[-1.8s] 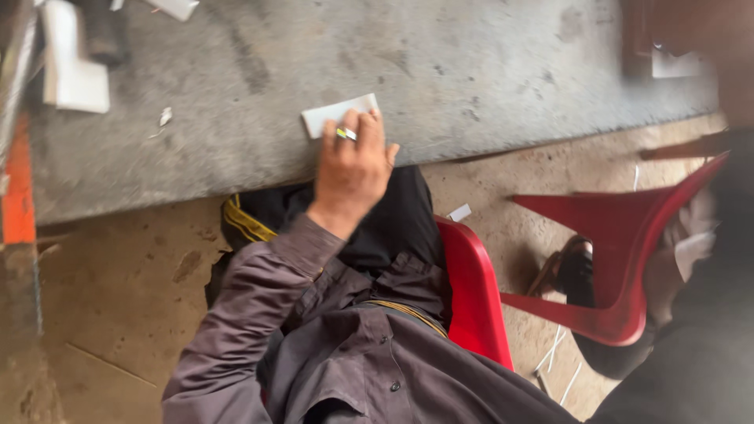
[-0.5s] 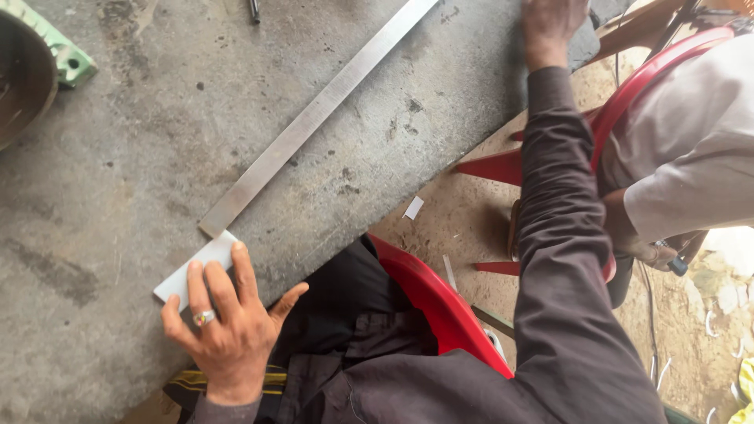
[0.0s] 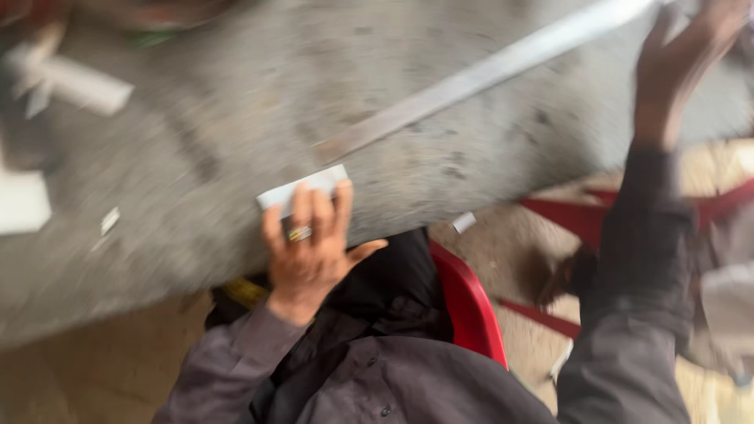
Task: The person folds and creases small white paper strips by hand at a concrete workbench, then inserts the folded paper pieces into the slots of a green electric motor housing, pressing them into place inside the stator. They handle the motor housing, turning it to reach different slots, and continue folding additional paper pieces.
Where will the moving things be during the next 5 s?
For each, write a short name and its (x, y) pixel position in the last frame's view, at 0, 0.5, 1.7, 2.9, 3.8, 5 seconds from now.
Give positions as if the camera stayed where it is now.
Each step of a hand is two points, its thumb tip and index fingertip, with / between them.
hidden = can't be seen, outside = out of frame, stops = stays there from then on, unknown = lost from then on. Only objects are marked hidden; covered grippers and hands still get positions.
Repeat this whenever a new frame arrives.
white paper strip: (303, 192) (313, 180) (323, 195) (313, 173) (316, 186) (297, 246)
long steel ruler: (488, 82) (491, 81) (470, 96) (518, 121) stops
left hand: (384, 243)/(338, 185) (392, 228)/(344, 175) (393, 235)/(350, 184) (380, 229)/(332, 173) (299, 210)/(274, 191) (310, 241)/(297, 239)

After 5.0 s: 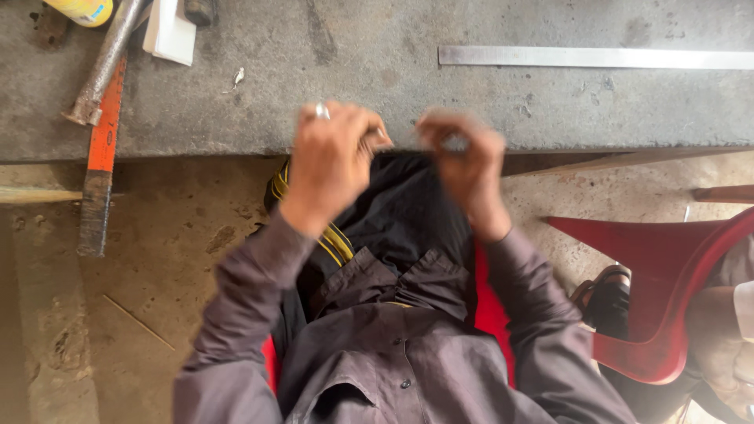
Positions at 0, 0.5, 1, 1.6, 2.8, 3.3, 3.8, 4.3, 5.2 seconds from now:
white paper strip: (382, 139) (389, 93) (361, 102) (363, 110) (363, 101) (364, 95) (388, 175) (374, 195) (397, 196)
long steel ruler: (603, 57) (606, 58) (572, 69) (554, 67) (560, 75) (572, 47) stops
left hand: (395, 135)/(382, 134) (399, 96)/(383, 77) (417, 146)/(387, 97) (422, 153)/(389, 104) (413, 158)/(378, 99) (407, 152)/(381, 98) (384, 171)/(383, 158) (362, 185)/(363, 174) (371, 209)/(374, 163)
right hand: (429, 123)/(428, 114) (448, 59)/(454, 44) (407, 85)/(401, 68) (403, 92)/(393, 74) (411, 104)/(402, 92) (428, 50)/(428, 24) (400, 180)/(396, 174) (380, 180)/(379, 168) (377, 213)/(383, 201)

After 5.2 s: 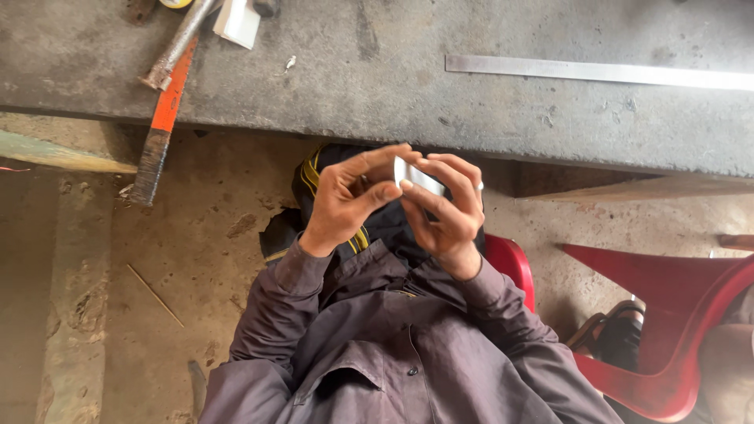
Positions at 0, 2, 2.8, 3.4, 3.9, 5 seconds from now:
white paper strip: (421, 179) outside (476, 19) (473, 22) (468, 27) (448, 44)
right hand: (400, 194)/(407, 181) outside (467, 16)/(472, 2) (460, 25)/(469, 5) (457, 33)/(462, 10) (456, 53)/(449, 10)

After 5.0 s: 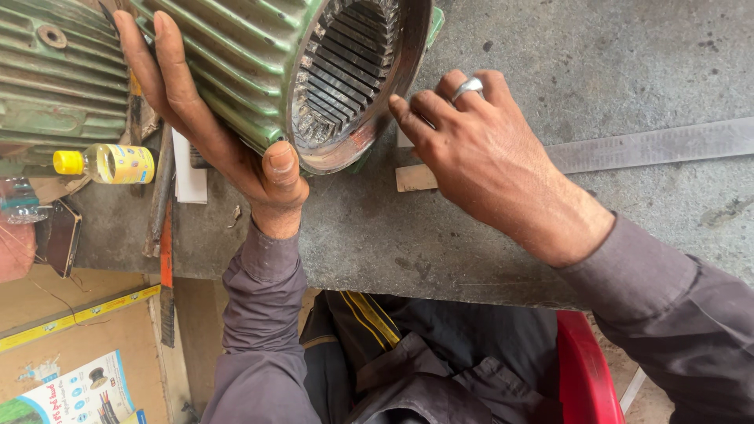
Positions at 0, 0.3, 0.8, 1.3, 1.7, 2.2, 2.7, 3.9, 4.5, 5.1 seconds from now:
white paper strip: (406, 133) (421, 109) (406, 108) (408, 114) (406, 120) (398, 115) (409, 110) (402, 106) (389, 112) (398, 117)
green finned motor housing: (283, 49) (282, 48) (283, 45) (286, 41) (288, 41) (288, 35) (286, 37) (281, 21) (275, 18) (274, 18)
left hand: (272, 166)/(169, 46) (274, 167)/(169, 35) (288, 166)/(178, 34) (297, 168)/(186, 35) (301, 165)/(192, 34) (306, 162)/(197, 35) (313, 163)/(202, 41) (330, 145)/(212, 25) (330, 146)/(216, 24) (330, 147)/(218, 27)
right hand: (425, 138)/(394, 88) (412, 115)/(406, 89) (386, 111)/(384, 92) (384, 116)/(393, 83) (384, 115)/(394, 96) (380, 129)/(392, 81) (396, 113)/(390, 77) (387, 99)/(401, 59) (374, 115)/(379, 43) (383, 136)/(403, 76)

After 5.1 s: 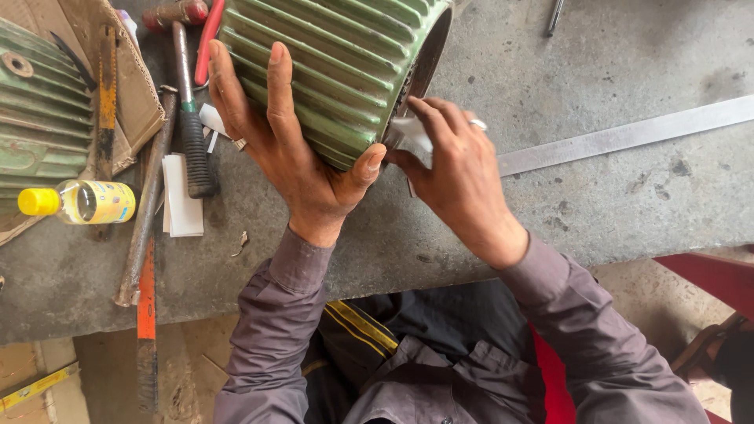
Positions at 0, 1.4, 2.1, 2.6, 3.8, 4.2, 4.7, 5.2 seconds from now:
white paper strip: (411, 137) (396, 127) (383, 132) (381, 135) (381, 129) (354, 149) (387, 125) (388, 123)
green finned motor housing: (330, 57) (331, 68) (274, 102) (281, 106) (278, 103) (284, 94) (326, 79) (337, 86)
left hand: (374, 159)/(280, 62) (265, 156)/(192, 57) (195, 126)/(212, 110) (185, 136)/(207, 126) (194, 133)/(209, 121) (197, 123)/(219, 110) (271, 124)/(262, 96) (273, 128)/(262, 92)
right hand: (397, 152)/(416, 104) (402, 140)/(403, 111) (393, 216)/(396, 137) (387, 217)/(389, 135) (385, 214)/(390, 132) (424, 159)/(420, 124) (403, 198)/(399, 122) (402, 215)/(401, 137)

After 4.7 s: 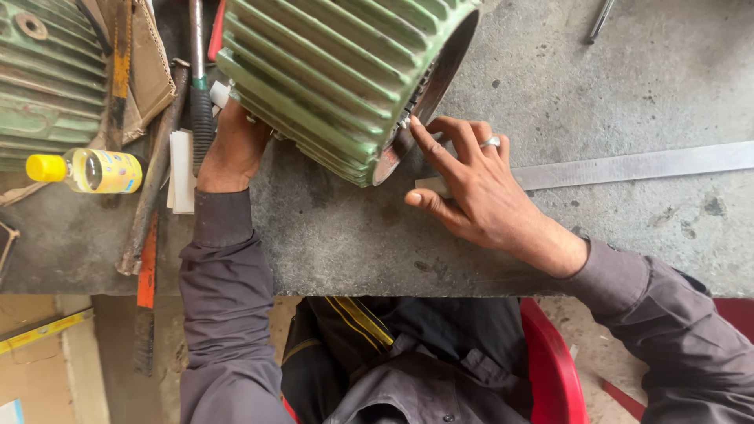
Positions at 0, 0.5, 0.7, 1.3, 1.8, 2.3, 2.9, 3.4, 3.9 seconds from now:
green finned motor housing: (345, 65) (356, 73) (355, 72) (344, 72) (438, 70) (531, 61) (549, 58) (449, 57) (374, 52)
left hand: (285, 107)/(278, 77) (287, 111)/(278, 73) (285, 114)/(277, 76) (304, 147)/(273, 57) (465, 270)/(392, 205) (489, 347)/(494, 326) (480, 350)/(487, 317) (508, 265)/(393, 177) (363, 206)/(316, 158)
right hand: (408, 204)/(413, 123) (406, 220)/(414, 139) (416, 207)/(424, 136) (428, 232)/(431, 195) (525, 195)/(570, 116) (547, 213)/(606, 132) (567, 201)/(625, 136) (540, 196)/(585, 104) (491, 267)/(486, 191)

